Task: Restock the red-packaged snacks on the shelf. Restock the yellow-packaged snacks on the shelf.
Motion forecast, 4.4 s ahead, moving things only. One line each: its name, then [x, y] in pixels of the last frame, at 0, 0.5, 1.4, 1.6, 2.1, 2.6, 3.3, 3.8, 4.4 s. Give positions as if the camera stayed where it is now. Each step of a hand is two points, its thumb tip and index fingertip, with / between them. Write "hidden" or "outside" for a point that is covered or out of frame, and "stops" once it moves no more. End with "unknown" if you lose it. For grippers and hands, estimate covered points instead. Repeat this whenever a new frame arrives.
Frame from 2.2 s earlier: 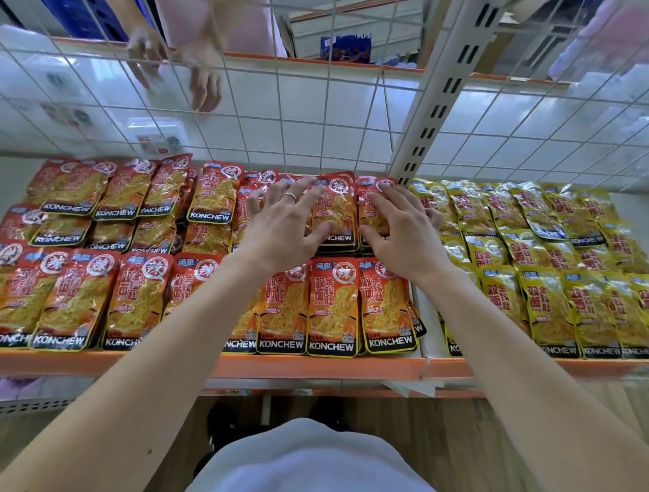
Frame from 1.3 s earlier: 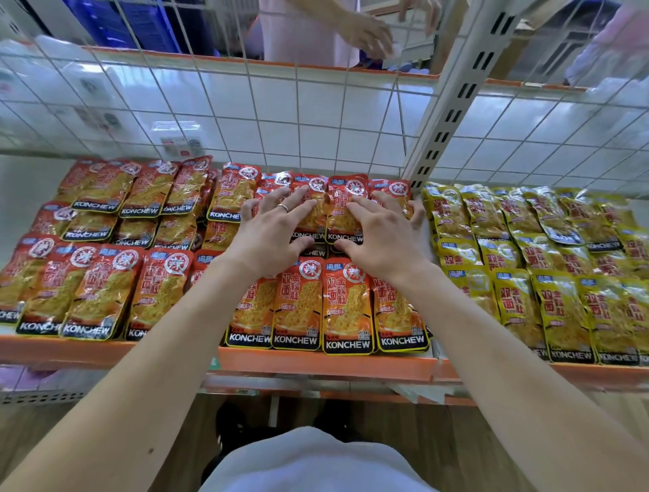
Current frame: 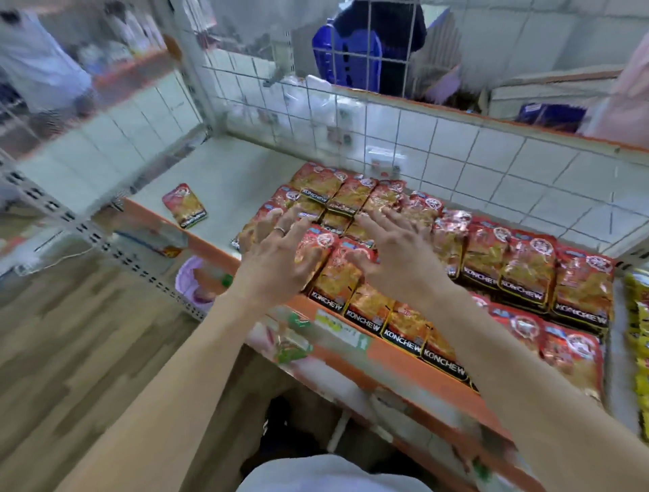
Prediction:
red KONCHEW snack packet: [185, 205] [185, 205] [189, 207] [181, 192] [232, 200] [316, 215] [403, 234] [409, 225] [409, 228]
left hand: [320, 245]/[311, 215] [219, 222]/[217, 198] [177, 208]/[167, 177] [173, 195]/[157, 155] [220, 178]/[215, 168] [308, 198]/[305, 192] [403, 216]/[395, 203] [407, 208]/[409, 174] [410, 233]/[410, 207]
right hand: [348, 248]/[357, 207] [238, 224]/[251, 193] [188, 204]/[204, 181] [195, 207]/[211, 183] [242, 213]/[260, 178] [333, 232]/[353, 199] [453, 263]/[474, 226] [445, 246]/[464, 214] [436, 234]/[453, 204]

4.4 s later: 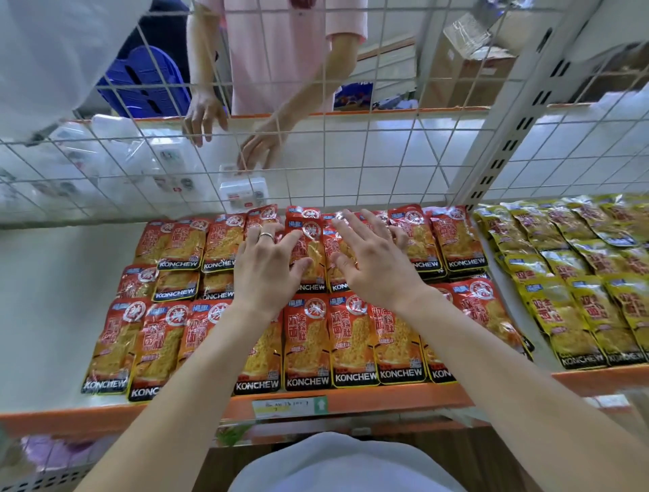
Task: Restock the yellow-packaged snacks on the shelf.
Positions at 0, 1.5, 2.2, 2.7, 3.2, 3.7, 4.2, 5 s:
left hand: [308, 259]/[295, 232] [334, 279]/[326, 237] [522, 403]/[485, 325] outside outside outside outside outside
right hand: [334, 251]/[334, 214] [374, 291]/[393, 243] [582, 410]/[599, 339] outside outside outside outside outside

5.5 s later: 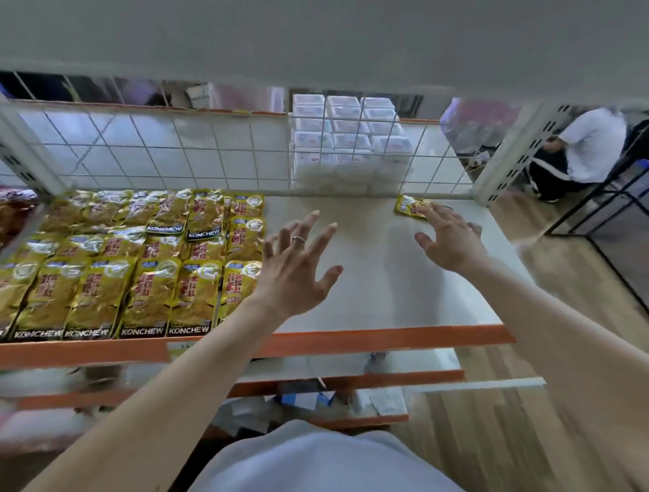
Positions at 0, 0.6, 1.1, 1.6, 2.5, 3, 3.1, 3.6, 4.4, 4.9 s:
yellow KONCHEW snack packet: [414, 207] [409, 218] [400, 230] [400, 230] [96, 315] [10, 361] [25, 351] [139, 303] [199, 242] [197, 244]
left hand: [337, 267]/[331, 223] [331, 270]/[322, 230] [334, 282]/[326, 242] [294, 290]/[283, 251] outside outside outside [46, 347]/[43, 286] [148, 270]/[142, 229] [165, 262]/[166, 234]
right hand: [418, 232]/[426, 206] [412, 235]/[418, 221] [427, 243]/[419, 244] [420, 218]/[421, 217] [60, 321]/[114, 297] [5, 343]/[19, 355] [26, 334]/[32, 334] [148, 302]/[153, 286] [206, 235]/[211, 226] [207, 235]/[216, 228]

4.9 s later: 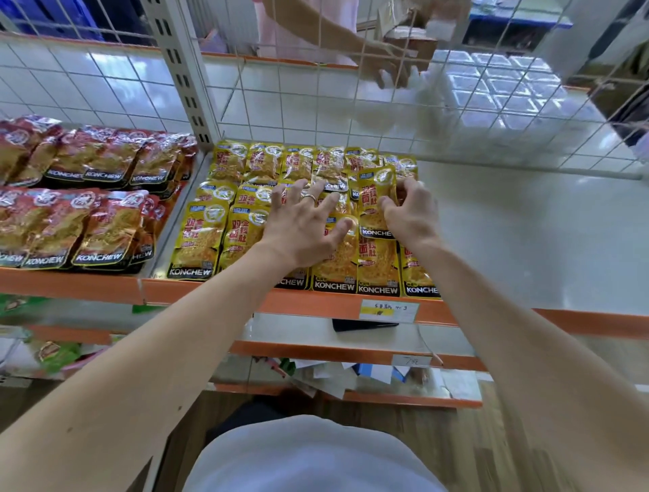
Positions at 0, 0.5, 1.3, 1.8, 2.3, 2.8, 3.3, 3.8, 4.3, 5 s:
left hand: [348, 218]/[336, 191] [347, 218]/[339, 193] [347, 230]/[336, 199] [330, 269]/[329, 234] [332, 269]/[328, 231] [334, 264]/[325, 225] [281, 256]/[267, 219] [279, 260]/[271, 220] [263, 269]/[248, 226] outside
right hand: [381, 194]/[387, 188] [378, 201]/[391, 182] [371, 220]/[373, 189] [364, 265]/[368, 223] [366, 266]/[374, 222] [367, 257]/[374, 215] [365, 228]/[382, 192] [338, 271]/[345, 223] [309, 266]/[325, 213] [3, 276]/[20, 217]

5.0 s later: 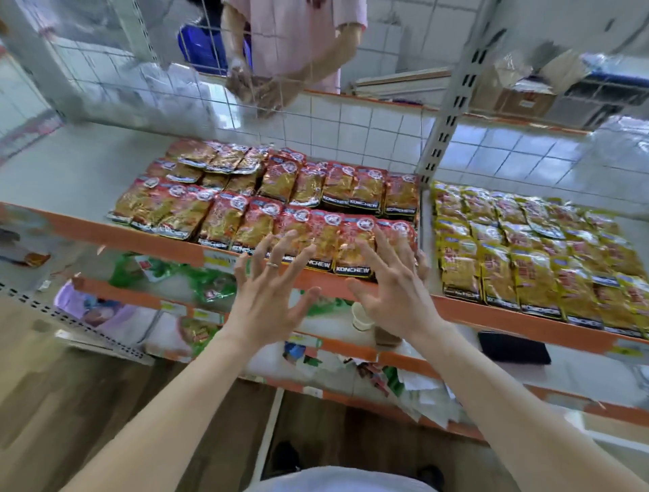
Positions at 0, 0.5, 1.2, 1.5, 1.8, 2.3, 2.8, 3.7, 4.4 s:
left hand: [316, 289]/[309, 251] [321, 274]/[323, 243] [335, 261]/[332, 230] [325, 260]/[320, 221] [265, 267]/[260, 232] [165, 228]/[184, 209] [167, 223]/[182, 196] [225, 182]/[245, 178] [269, 190]/[278, 179]
right hand: [348, 280]/[357, 237] [337, 265]/[349, 232] [346, 258]/[354, 226] [336, 255]/[351, 216] [283, 257]/[291, 219] [200, 229]/[216, 199] [204, 221]/[219, 192] [240, 186]/[262, 166] [282, 192]/[300, 181]

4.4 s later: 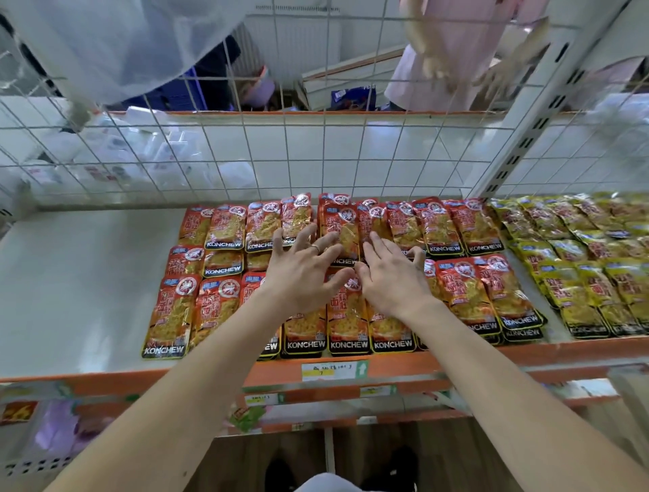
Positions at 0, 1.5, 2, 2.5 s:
left hand: [352, 266]/[343, 242] [231, 280]/[233, 252] [269, 273]/[272, 245] [271, 277]/[272, 251]
right hand: [359, 260]/[365, 237] [262, 290]/[275, 253] [274, 280]/[284, 249] [285, 282]/[292, 251]

